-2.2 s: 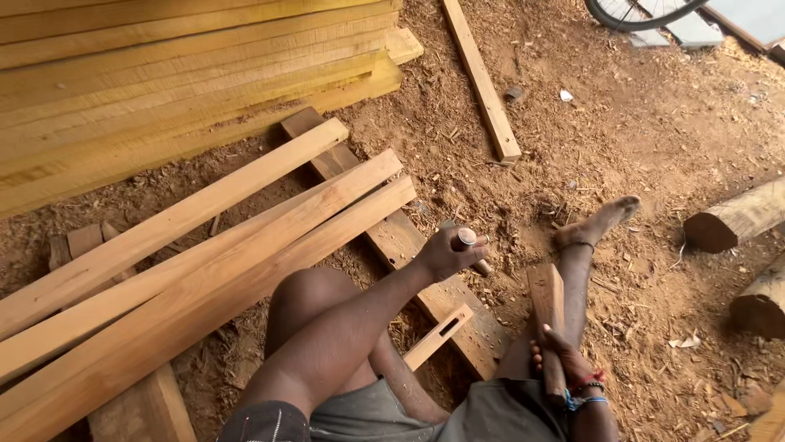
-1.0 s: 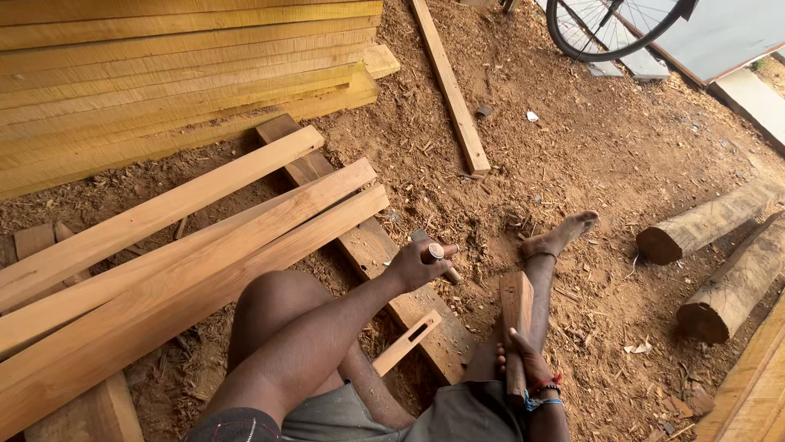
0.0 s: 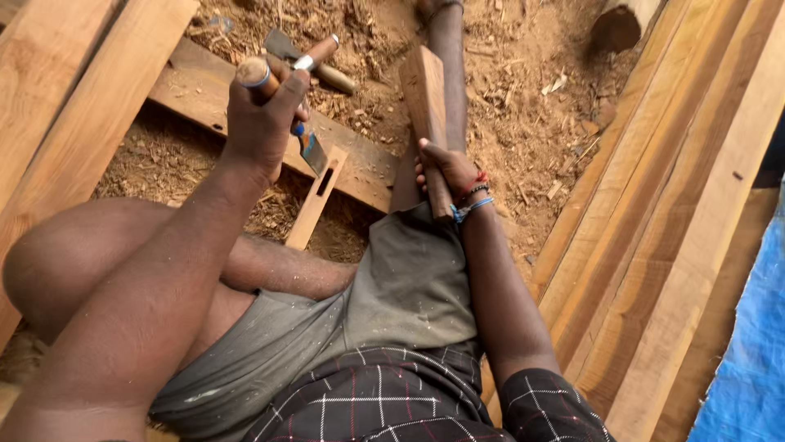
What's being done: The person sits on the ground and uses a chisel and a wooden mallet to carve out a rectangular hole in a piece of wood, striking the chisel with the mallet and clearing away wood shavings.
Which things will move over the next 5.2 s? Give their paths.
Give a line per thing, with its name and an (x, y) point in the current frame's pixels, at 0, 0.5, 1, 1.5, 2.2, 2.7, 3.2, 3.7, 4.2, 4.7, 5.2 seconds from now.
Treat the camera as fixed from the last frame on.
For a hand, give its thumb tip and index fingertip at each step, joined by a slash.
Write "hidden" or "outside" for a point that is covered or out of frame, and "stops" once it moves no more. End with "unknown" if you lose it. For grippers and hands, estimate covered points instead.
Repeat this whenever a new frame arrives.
wooden-handled chisel with blue band: (282, 113) (300, 101) (372, 151) (325, 95) (295, 92) (305, 98) (306, 89) (303, 89) (307, 87) (308, 88) (321, 102)
left hand: (306, 78)/(293, 86) (320, 125)/(316, 84) (383, 167)/(380, 131) (344, 118)/(334, 49) (326, 99)/(319, 48) (334, 107)/(335, 84) (330, 98)/(325, 47) (329, 99)/(330, 60) (336, 95)/(338, 83) (336, 95)/(342, 84) (338, 107)/(320, 105)
right hand: (422, 140)/(418, 159) (423, 148)/(419, 166) (428, 153)/(424, 168) (424, 148)/(419, 164) (413, 130)/(409, 148) (400, 127)/(397, 142) (410, 126)/(411, 145) stops

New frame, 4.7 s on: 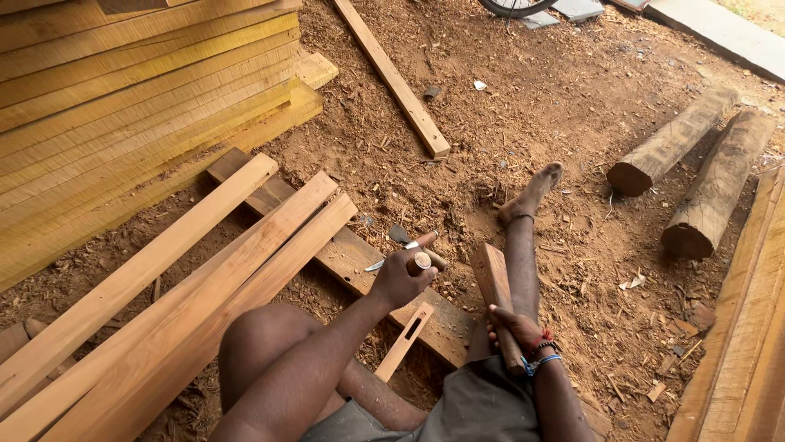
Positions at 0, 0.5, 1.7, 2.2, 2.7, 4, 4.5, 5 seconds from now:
wooden-handled chisel with blue band: (417, 265) (423, 276) (419, 298) (426, 251) (405, 267) (404, 290) (404, 299) (404, 298)
wooden mallet: (499, 303) (497, 304) (498, 302) (493, 311) (461, 324) (461, 332) (461, 329) (466, 322)
left hand: (435, 271)/(439, 265) (434, 281)/(423, 278) (428, 308)/(425, 292) (452, 255)/(440, 253) (433, 272)/(419, 273) (432, 289)/(418, 291) (427, 290)/(413, 293) (424, 285)/(411, 290)
right hand: (488, 304)/(486, 320) (487, 304)/(486, 320) (487, 304)/(486, 322) (485, 322)/(480, 340) (455, 335)/(451, 351) (451, 344)/(450, 360) (449, 339)/(449, 354) (457, 347)/(458, 350)

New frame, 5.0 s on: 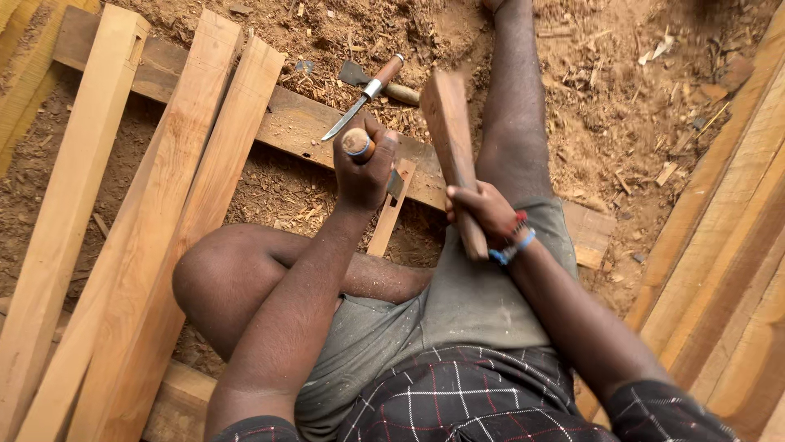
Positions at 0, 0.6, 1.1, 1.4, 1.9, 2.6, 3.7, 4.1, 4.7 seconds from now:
wooden-handled chisel with blue band: (372, 160) (364, 150) (399, 142) (420, 154) (410, 162) (412, 165) (415, 110) (400, 122) (388, 126)
wooden mallet: (455, 157) (410, 58) outside outside outside (689, 76) (572, 162) (548, 156) (550, 155)
left hand: (392, 135)/(377, 147) (386, 128)/(376, 135) (418, 129)/(405, 140) (432, 138)/(419, 144) (437, 131)/(422, 136) (448, 132)/(428, 150) (443, 99)/(434, 114) (427, 104)/(421, 124) (412, 105)/(411, 125)
right hand: (449, 189)/(450, 190) (480, 97)/(499, 75) (516, 73)/(537, 61) (584, 76)/(599, 69) (596, 88)/(626, 80) (615, 92)/(638, 76) (551, 207)/(562, 213) (537, 201)/(546, 203) (539, 201)/(549, 203)

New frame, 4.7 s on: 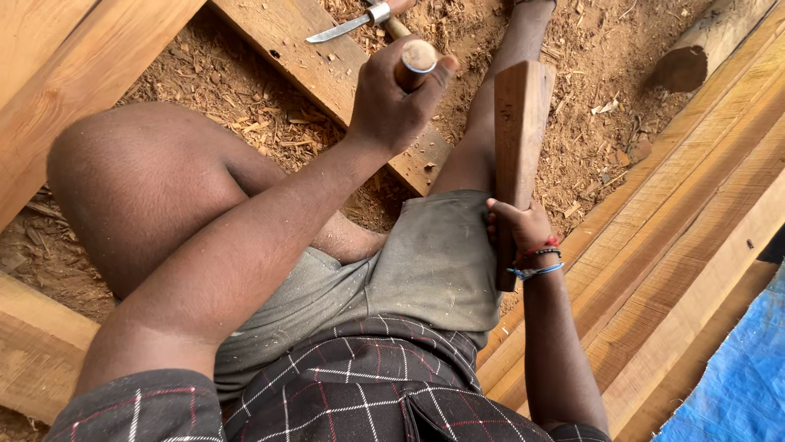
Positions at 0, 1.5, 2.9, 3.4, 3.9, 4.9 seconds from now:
wooden-handled chisel with blue band: (410, 71) (419, 131) (425, 145) (435, 136) (423, 121) (429, 153)
wooden mallet: (518, 166) (663, 161) (721, 172) (729, 175) (719, 179) (715, 169)
left hand: (448, 61)/(432, 82) (472, 118)/(448, 122) (484, 136)/(465, 139) (495, 142)/(476, 121) (472, 98)/(457, 104) (501, 157)/(477, 142)
right hand: (493, 203)/(499, 208) (591, 148)/(624, 151) (677, 161)/(680, 167) (690, 160)/(745, 144) (641, 167)/(660, 155) (645, 161)/(671, 161)

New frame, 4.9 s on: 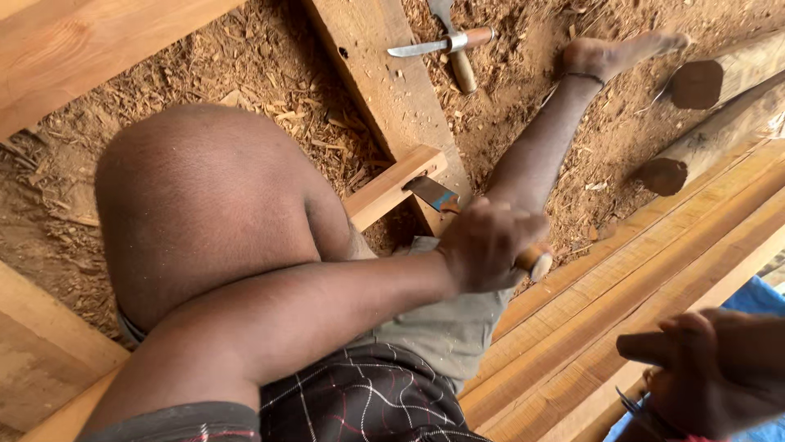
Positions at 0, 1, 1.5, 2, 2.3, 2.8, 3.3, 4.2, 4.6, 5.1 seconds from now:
wooden-handled chisel with blue band: (481, 226) (502, 244) (476, 203) (492, 214) (491, 204) (477, 203) (482, 213) (478, 197) (482, 201) (483, 213)
wooden mallet: (734, 350) (653, 341) (620, 323) (693, 329) (694, 320) (668, 225) (713, 324) (688, 255) (704, 255) (576, 250)
left hand: (550, 258)/(532, 236) (568, 269)/(558, 240) (532, 206)/(516, 202) (567, 230)/(554, 209) (568, 219)/(552, 191) (549, 201)/(520, 198) (549, 227)/(534, 212) (542, 197)/(513, 202) (554, 213)/(531, 195) (545, 221)/(539, 181)
right hand: (677, 315)/(697, 324) (628, 311)/(652, 317) (581, 280)/(596, 284) (670, 306)/(668, 313) (669, 308)/(662, 324) (633, 281)/(649, 278) (638, 304)/(659, 308) (597, 299)/(636, 301) (607, 290)/(635, 298) (587, 297)/(618, 292)

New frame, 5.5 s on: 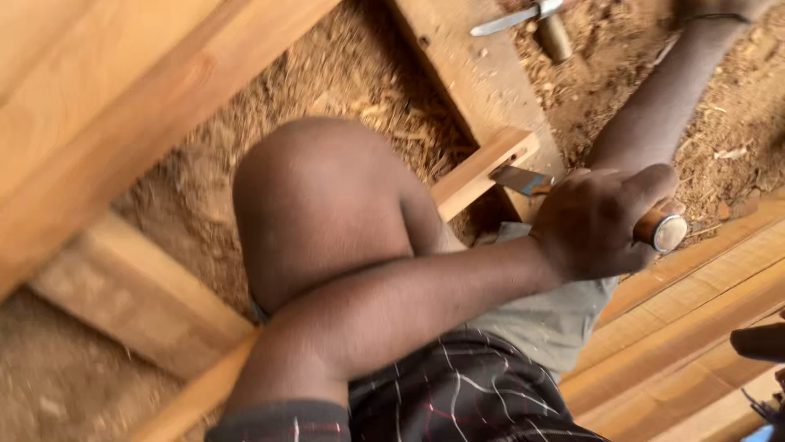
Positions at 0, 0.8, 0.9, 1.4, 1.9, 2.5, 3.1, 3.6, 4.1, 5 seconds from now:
wooden-handled chisel with blue band: (589, 206) (533, 177) (548, 195) (610, 186) (595, 176) (592, 173) (651, 118) (650, 128) (567, 184) (552, 181)
wooden mallet: (763, 343) (662, 215) (648, 207) (545, 173) (553, 167) (601, 127) stops
left hand: (663, 235)/(668, 185) (631, 201)/(615, 189) (611, 206)/(604, 195) (654, 180)/(629, 175) (639, 185)/(608, 176) (620, 178)/(596, 173) (680, 131)/(668, 100) (702, 141)/(666, 136) (629, 174)/(586, 179) (610, 179)/(569, 179)
right hand: (719, 302)/(764, 302) (684, 267)/(725, 272) (640, 275)/(668, 263) (534, 178)/(519, 181) (537, 175)/(528, 180) (779, 229)/outside (707, 176)/(699, 148) (574, 173)/(569, 163) (558, 159)/(551, 152) (555, 158)/(547, 153)

